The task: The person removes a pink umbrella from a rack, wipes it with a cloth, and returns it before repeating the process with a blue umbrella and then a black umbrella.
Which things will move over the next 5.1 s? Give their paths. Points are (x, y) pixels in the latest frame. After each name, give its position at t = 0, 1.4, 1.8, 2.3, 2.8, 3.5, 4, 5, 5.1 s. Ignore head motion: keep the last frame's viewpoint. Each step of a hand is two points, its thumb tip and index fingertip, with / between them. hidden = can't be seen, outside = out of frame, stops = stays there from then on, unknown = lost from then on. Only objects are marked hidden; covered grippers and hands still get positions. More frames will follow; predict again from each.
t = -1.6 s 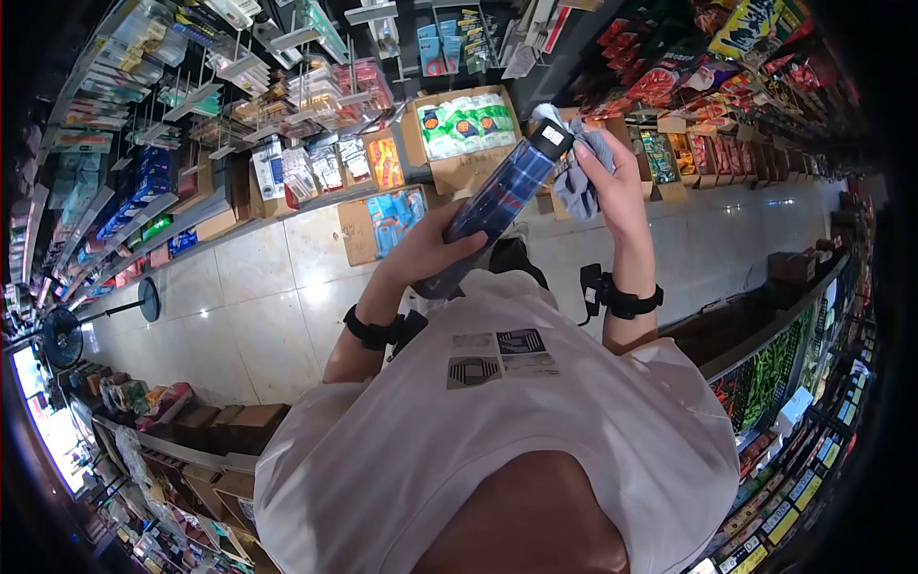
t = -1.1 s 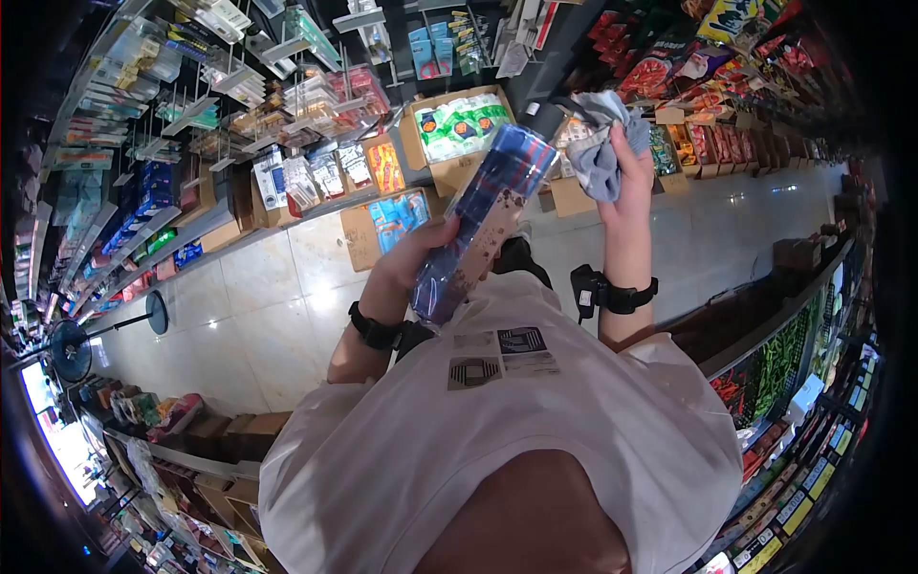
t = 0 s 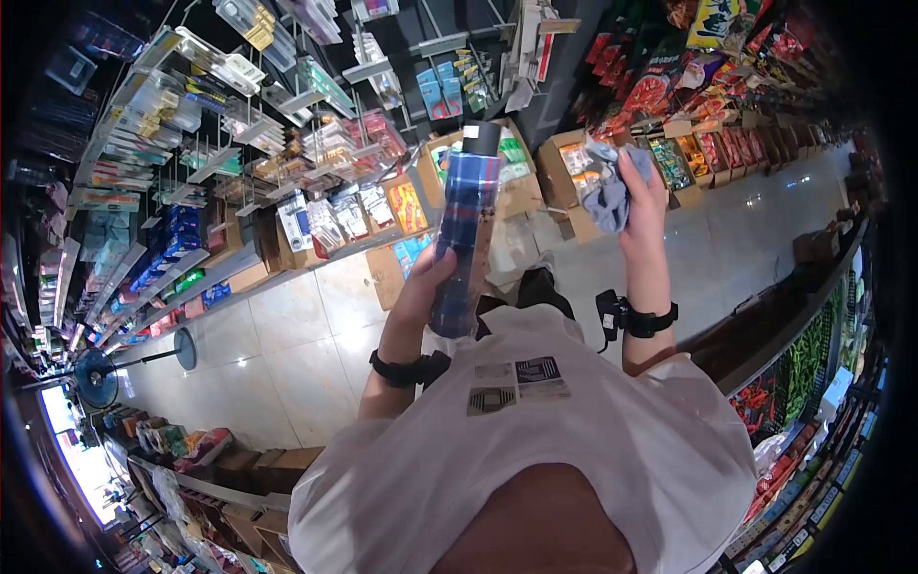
blue and red plaid folded umbrella: (466, 230) (491, 212) (479, 210) (487, 222) (481, 223) (436, 16) hidden hidden hidden
light blue-gray cloth: (611, 187) (589, 181) (582, 183) (588, 201) (577, 193) (572, 194) (619, 178) (638, 97) (639, 98)
left hand: (454, 249)/(471, 238) (477, 258)/(465, 221) (476, 260)/(461, 224) (476, 271)/(472, 238) (474, 268)/(471, 241) (444, 59)/(409, 19) unknown
right hand: (625, 156)/(619, 148) (604, 132)/(588, 125) (597, 139)/(587, 136) (599, 156)/(550, 119) (589, 151)/(548, 128) (589, 159)/(568, 141) (641, 149)/(625, 141) (649, 70)/(633, 66) (651, 72)/(635, 68)

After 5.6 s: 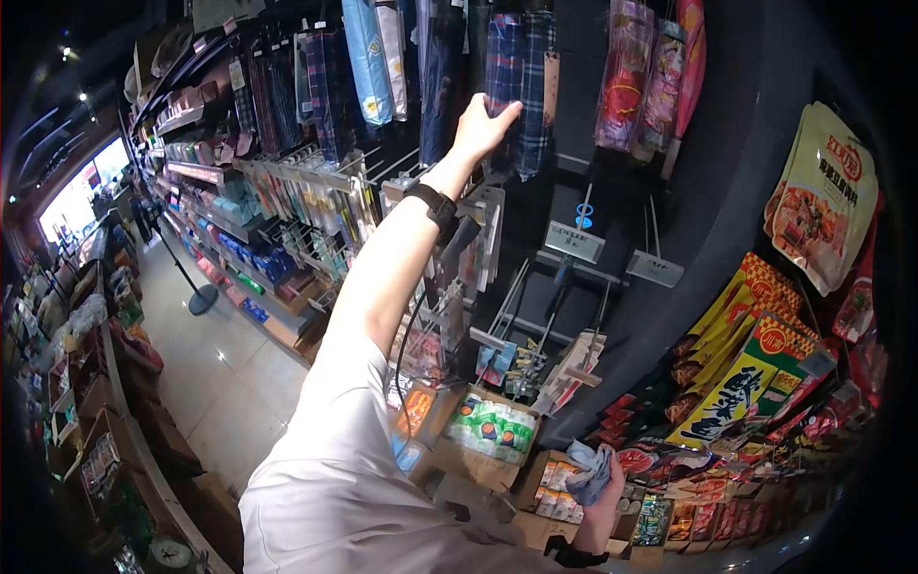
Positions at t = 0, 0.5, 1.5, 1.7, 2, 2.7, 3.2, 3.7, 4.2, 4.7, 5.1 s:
light blue-gray cloth: (588, 472) (594, 465) (584, 467) (583, 469) (567, 464) (426, 450) (366, 413) (326, 450) (319, 445) (357, 445) (321, 451)
solid navy folded umbrella: (439, 83) (439, 83) (442, 53) (441, 54) (414, 52) (349, 333) (333, 436) (333, 451) (330, 447) (326, 454) (324, 456)
left hand: (519, 108)/(497, 106) (527, 82)/(499, 78) (458, 87)/(426, 75) (455, 81)/(425, 72) (439, 66)/(407, 59) (337, 360)/(345, 310) (307, 459)/(327, 423) (302, 460)/(311, 432) stops
right hand: (616, 455)/(606, 446) (622, 450)/(611, 442) (611, 450)/(596, 445) (610, 451)/(594, 446) (594, 447)/(578, 443) (434, 450)/(451, 431) (363, 405)/(368, 397) (322, 438)/(331, 433) (317, 437)/(329, 428) (355, 432)/(368, 427) (316, 445)/(322, 439)

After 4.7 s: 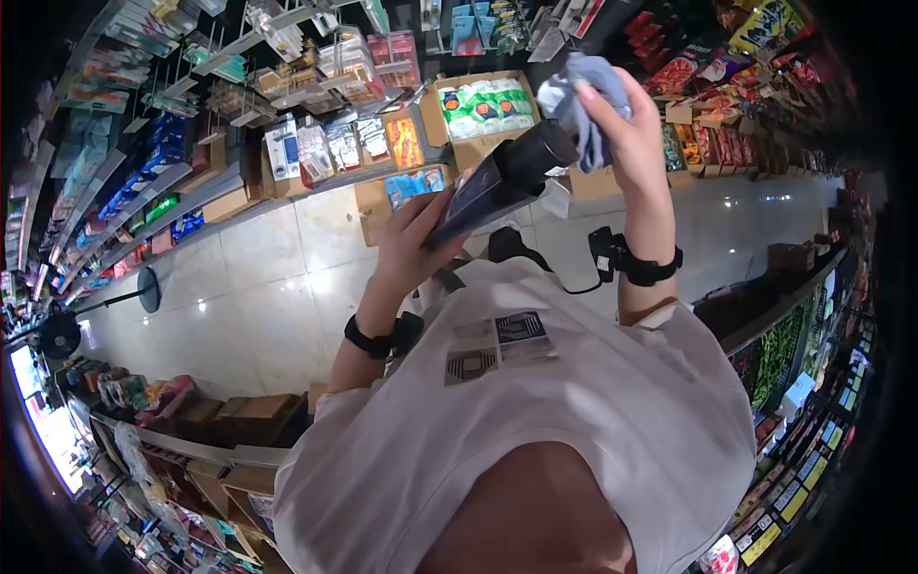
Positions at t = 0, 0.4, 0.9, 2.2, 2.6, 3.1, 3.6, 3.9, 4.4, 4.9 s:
light blue-gray cloth: (590, 106) (579, 142) (569, 139) (484, 189) (530, 158) (554, 153) (515, 179) (457, 257) (582, 95) (613, 122)
solid navy folded umbrella: (496, 184) (494, 189) (468, 172) (433, 152) (479, 173) (509, 173) (471, 162) (456, 156) (489, 192) (518, 196)
left hand: (461, 235)/(451, 188) (465, 232)/(459, 183) (480, 221)/(442, 163) (403, 140)/(422, 137) (450, 177)/(468, 155) (500, 201)/(478, 147) (443, 162)/(473, 155) (425, 148)/(477, 147) (461, 201)/(495, 174) (494, 251)/(493, 187)
right hand: (581, 86)/(578, 75) (559, 144)/(564, 125) (568, 124)/(569, 113) (475, 199)/(474, 180) (504, 143)/(521, 107) (532, 120)/(533, 109) (494, 175)/(504, 149) (486, 295)/(461, 278) (564, 64)/(574, 58) (594, 91)/(596, 90)

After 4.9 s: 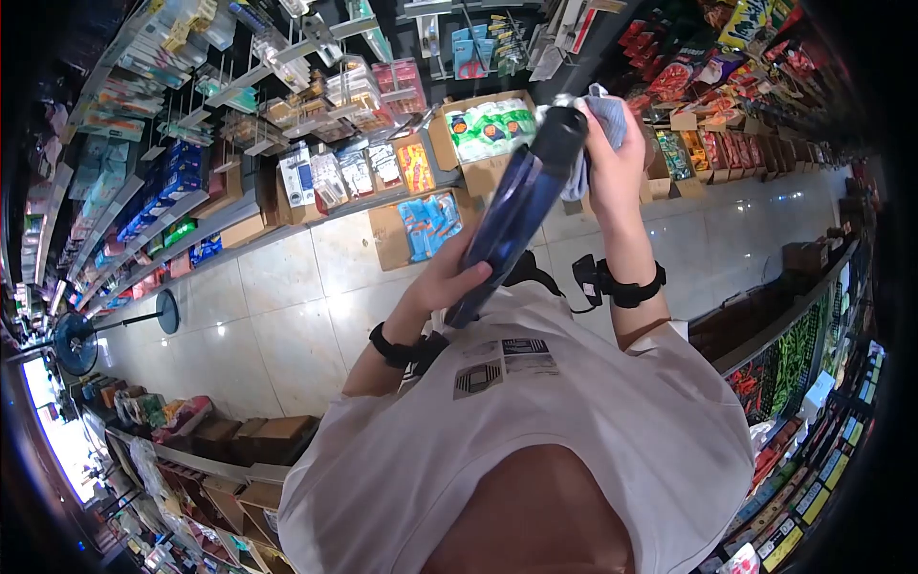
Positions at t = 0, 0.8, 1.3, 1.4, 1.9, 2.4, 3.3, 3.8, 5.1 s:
light blue-gray cloth: (598, 136) (623, 161) (589, 207) (570, 207) (563, 149) (554, 156) (573, 146) (559, 148) hidden
solid navy folded umbrella: (514, 215) (528, 222) (473, 218) (475, 217) (477, 228) (478, 225) (475, 224) (481, 222) hidden
left hand: (492, 269)/(489, 209) (490, 284)/(487, 228) (456, 266)/(443, 214) (457, 268)/(445, 216) (460, 273)/(449, 223) (464, 268)/(448, 217) (461, 271)/(447, 222) (469, 273)/(446, 220) unknown
right hand: (576, 108)/(579, 106) (623, 122)/(614, 109) (573, 165)/(558, 170) (562, 151)/(539, 159) (540, 117)/(539, 112) (540, 112)/(541, 114) (559, 111)/(559, 107) (548, 109)/(547, 101) unknown

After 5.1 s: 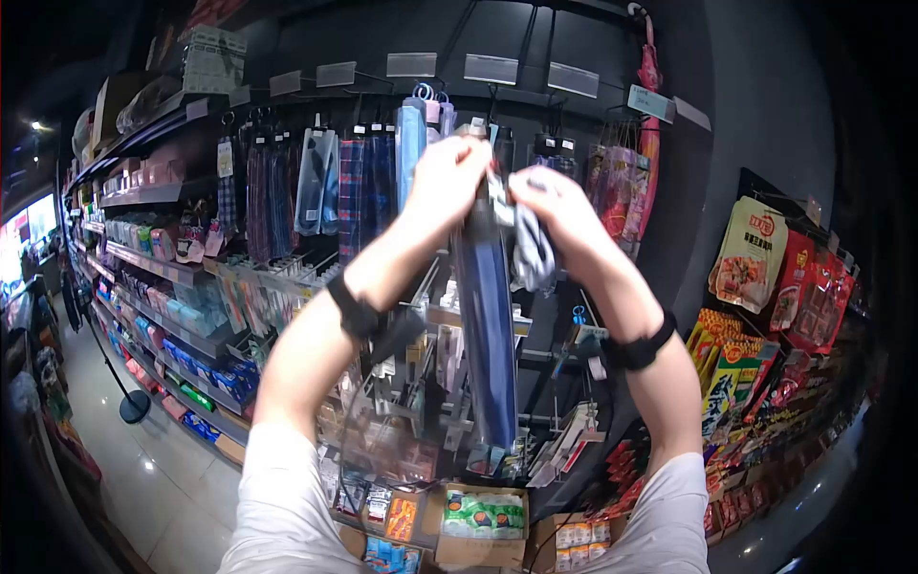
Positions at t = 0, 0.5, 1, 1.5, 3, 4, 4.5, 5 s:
light blue-gray cloth: (532, 241) (505, 111) (500, 119) (504, 107) (455, 570) (365, 509) (337, 495) (447, 543)
solid navy folded umbrella: (485, 301) (468, 195) (482, 202) (468, 227) (462, 233) (462, 233) hidden hidden
blue and red plaid folded umbrella: (351, 198) (351, 198) (351, 198) (351, 198) (344, 186) (272, 410) (327, 513) (382, 566)
left hand: (486, 154)/(489, 166) (479, 73)/(478, 81) (477, 83)/(468, 88) (478, 107)/(474, 105) (366, 195)/(342, 190) (265, 399)/(282, 387) (305, 534)/(305, 493) outside/(359, 542)
right hand: (514, 190)/(509, 189) (501, 85)/(502, 91) (500, 90)/(505, 92) (492, 102)/(499, 107) (460, 564)/(464, 571) (370, 508)/(387, 492) (339, 500)/(344, 489) (452, 533)/(458, 522)

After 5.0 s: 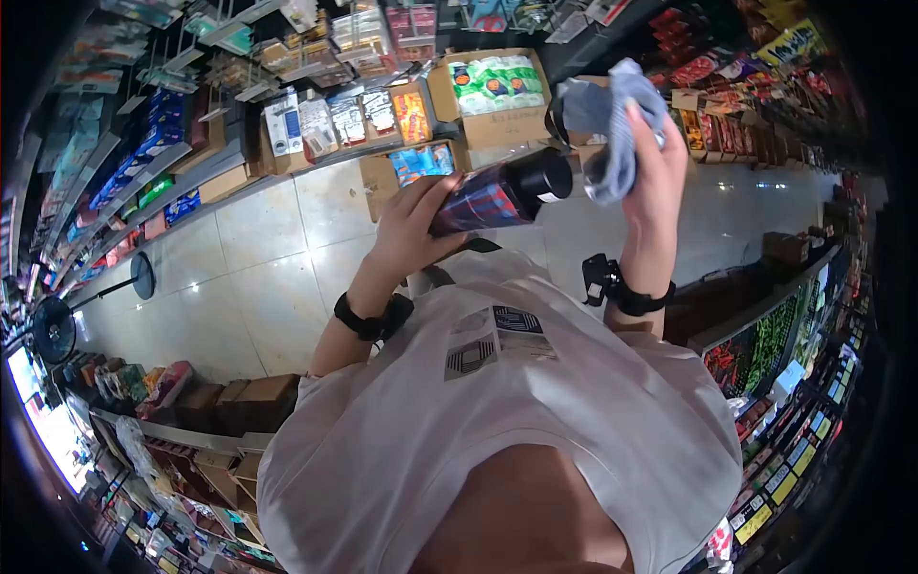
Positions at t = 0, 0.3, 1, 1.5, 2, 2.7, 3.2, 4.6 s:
light blue-gray cloth: (617, 129) (618, 178) (639, 219) (637, 175) (594, 195) (608, 182) (618, 177) (557, 207)
blue and red plaid folded umbrella: (495, 197) (523, 211) (610, 181) (574, 206) (549, 222) (549, 231) (547, 226) (526, 206)
left hand: (464, 234)/(456, 175) (515, 244)/(516, 188) (593, 239)/(594, 178) (583, 205)/(576, 185) (551, 200)/(562, 198) (556, 215)/(554, 199) (554, 212)/(560, 209) (497, 167)/(542, 178)
right hand: (626, 110)/(618, 89) (612, 174)/(614, 150) (616, 201)/(628, 175) (622, 165)/(610, 150) (588, 223)/(588, 198) (609, 208)/(614, 190) (601, 208)/(610, 191) (564, 241)/(560, 223)

